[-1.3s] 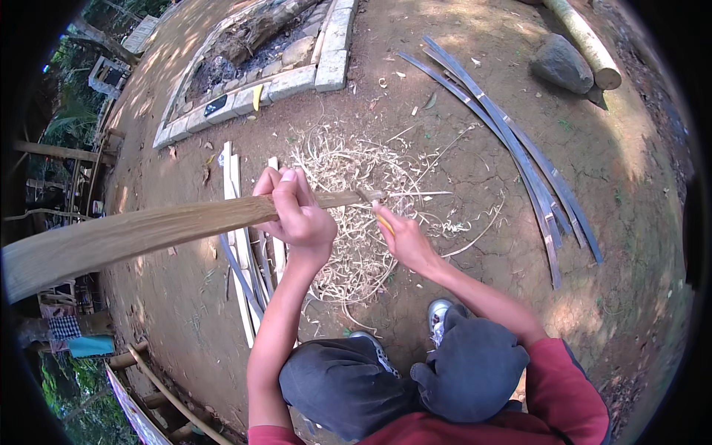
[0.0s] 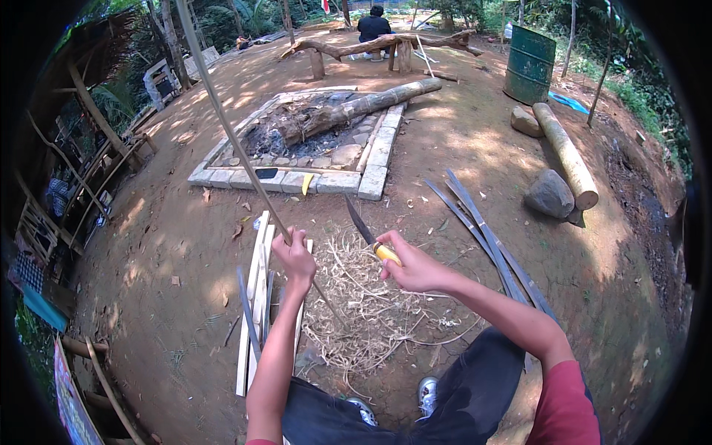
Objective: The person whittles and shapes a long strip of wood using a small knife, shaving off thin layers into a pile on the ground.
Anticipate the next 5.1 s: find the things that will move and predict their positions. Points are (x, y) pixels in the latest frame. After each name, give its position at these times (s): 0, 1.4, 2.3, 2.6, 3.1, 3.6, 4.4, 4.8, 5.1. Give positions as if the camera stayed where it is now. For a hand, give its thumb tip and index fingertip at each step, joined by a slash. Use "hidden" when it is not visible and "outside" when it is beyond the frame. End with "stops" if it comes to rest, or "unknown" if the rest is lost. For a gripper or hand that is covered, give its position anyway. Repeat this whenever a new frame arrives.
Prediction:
long brown wooden strip: (265, 198) (223, 281) (239, 295) (237, 301) (217, 293) (216, 290) (231, 293) (238, 295) (245, 294)
yellow-handled knife: (373, 241) (350, 295) (343, 300) (335, 298) (342, 300) (350, 297) (342, 316) (339, 320) (345, 308)
left hand: (297, 230)/(300, 245) (257, 270)/(258, 288) (280, 281)/(281, 299) (281, 286)/(281, 303) (271, 285)/(267, 291) (275, 283)/(274, 288) (269, 280)/(272, 296) (271, 280)/(275, 298) (283, 279)/(285, 297)
right hand: (388, 260)/(380, 243) (357, 311)/(352, 290) (344, 314)/(341, 294) (344, 313)/(339, 293) (347, 316)/(347, 296) (353, 315)/(359, 304) (350, 326)/(352, 319) (347, 332)/(343, 323) (351, 321)/(347, 308)

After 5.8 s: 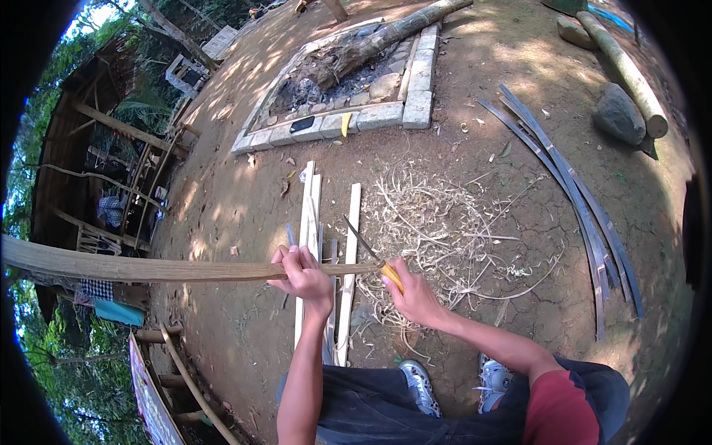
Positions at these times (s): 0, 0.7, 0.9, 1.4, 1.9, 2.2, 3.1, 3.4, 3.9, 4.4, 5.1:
long brown wooden strip: (234, 271) (244, 266) (244, 274) (239, 272) (240, 273) (264, 228) (253, 218) (249, 221) (247, 251) (246, 259) (244, 269)
yellow-handled knife: (378, 260) (392, 271) (389, 251) (384, 265) (391, 280) (394, 250) (379, 268) (394, 274) (381, 255) (383, 275) (380, 272)
left hand: (289, 249)/(292, 264) (295, 245)/(299, 258) (285, 250)/(291, 268) (281, 247)/(285, 264) (289, 247)/(295, 266) (306, 239)/(311, 261) (286, 218)/(289, 240) (293, 216)/(298, 237) (282, 233)/(288, 250) (273, 236)/(278, 253) (274, 241)/(281, 260)
right hand: (388, 280)/(393, 270) (402, 287)/(404, 278) (399, 266)/(404, 254) (392, 283)/(394, 274) (399, 296)/(399, 285) (395, 274)/(399, 266) (388, 275)/(391, 266) (403, 288)/(404, 275) (385, 277)/(387, 252) (393, 286)/(392, 270) (389, 281)/(388, 265)

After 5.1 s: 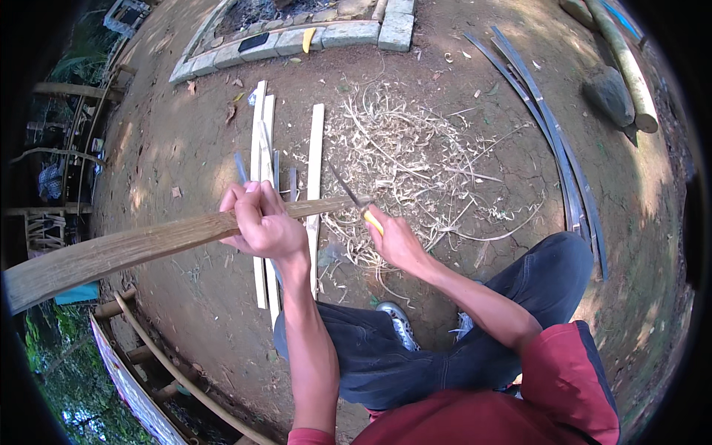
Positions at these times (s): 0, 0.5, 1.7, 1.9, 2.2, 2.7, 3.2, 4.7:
yellow-handled knife: (360, 207) (362, 199) (372, 205) (371, 209) (369, 206) (355, 191) (372, 209) (376, 212)
right hand: (372, 218)/(369, 199) (372, 216)/(373, 204) (376, 220)/(380, 216) (378, 225)/(382, 221) (377, 221)/(379, 215) (363, 210)/(364, 203) (377, 220)/(379, 213) (385, 228)/(387, 222)

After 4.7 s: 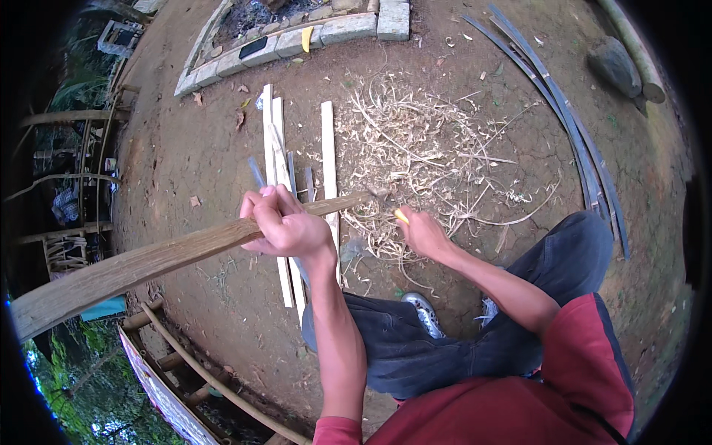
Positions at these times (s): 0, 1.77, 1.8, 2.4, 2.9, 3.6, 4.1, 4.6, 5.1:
yellow-handled knife: (390, 208) (387, 182) (391, 179) (387, 195) (380, 192) (385, 203) (373, 184) (387, 206) (377, 196)
left hand: (259, 194)/(267, 223) (262, 191)/(276, 206) (263, 188)/(278, 202) (247, 195)/(255, 218) (262, 195)/(269, 219) (263, 193)/(268, 221) (265, 197)/(270, 225) (263, 196)/(266, 221) (255, 200)/(260, 227)
right hand: (401, 222)/(402, 216) (396, 206)/(394, 179) (398, 202)/(397, 174) (399, 213)/(394, 195) (388, 211)/(384, 191) (393, 217)/(387, 199) (382, 200)/(377, 177) (398, 218)/(393, 200) (386, 213)/(382, 188)

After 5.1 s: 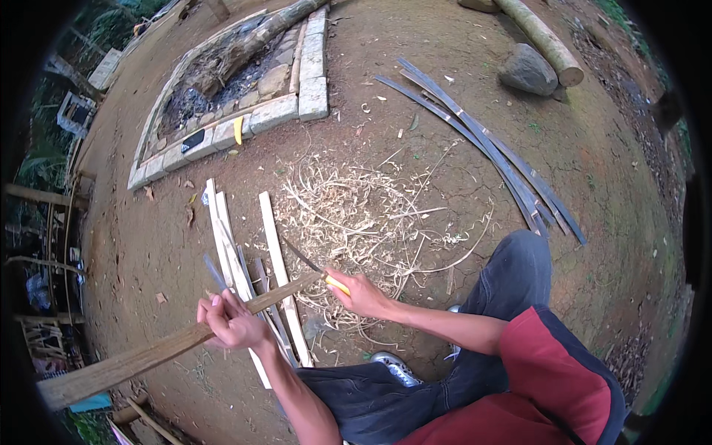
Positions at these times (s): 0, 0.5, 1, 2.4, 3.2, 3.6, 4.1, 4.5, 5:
long brown wooden strip: (187, 338) (192, 330) (187, 327) (200, 350) (198, 350) (192, 346) (197, 349) stops
yellow-handled knife: (322, 274) (332, 263) (339, 278) (350, 278) (327, 275) (325, 268) (333, 282) (317, 271) (335, 282)
right hand: (333, 287)/(326, 266) (344, 275)/(339, 258) (347, 289)/(337, 269) (353, 289)/(343, 269) (337, 284)/(331, 265) (336, 284)/(328, 267) (346, 292)/(337, 277) (327, 281)/(319, 262) (341, 291)/(333, 275)

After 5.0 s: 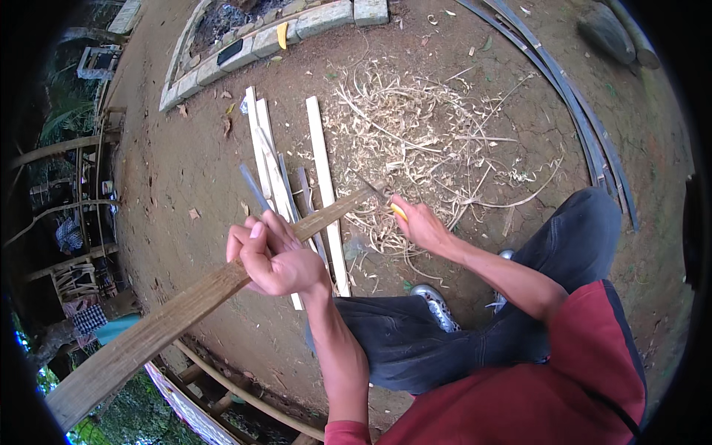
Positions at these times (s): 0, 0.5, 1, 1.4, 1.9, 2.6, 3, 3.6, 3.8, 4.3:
yellow-handled knife: (386, 201) (380, 190) (385, 194) (367, 182) (380, 193) (371, 186) (376, 185) (370, 193) (383, 201) (401, 169)
left hand: (247, 228)/(260, 256) (254, 223)/(264, 251) (250, 227)/(256, 252) (245, 236)/(253, 262) (234, 228)/(245, 255) (238, 226)/(246, 255) (244, 219)/(249, 251) (243, 223)/(251, 251) (246, 227)/(254, 254) (242, 233)/(249, 259)
right hand: (392, 212)/(385, 193) (392, 200)/(387, 184) (395, 204)/(390, 186) (377, 193)/(371, 171) (390, 208)/(384, 189) (380, 203)/(375, 180) (384, 202)/(380, 180) (382, 209)/(375, 190) (390, 216)/(386, 204) (410, 185)/(410, 173)

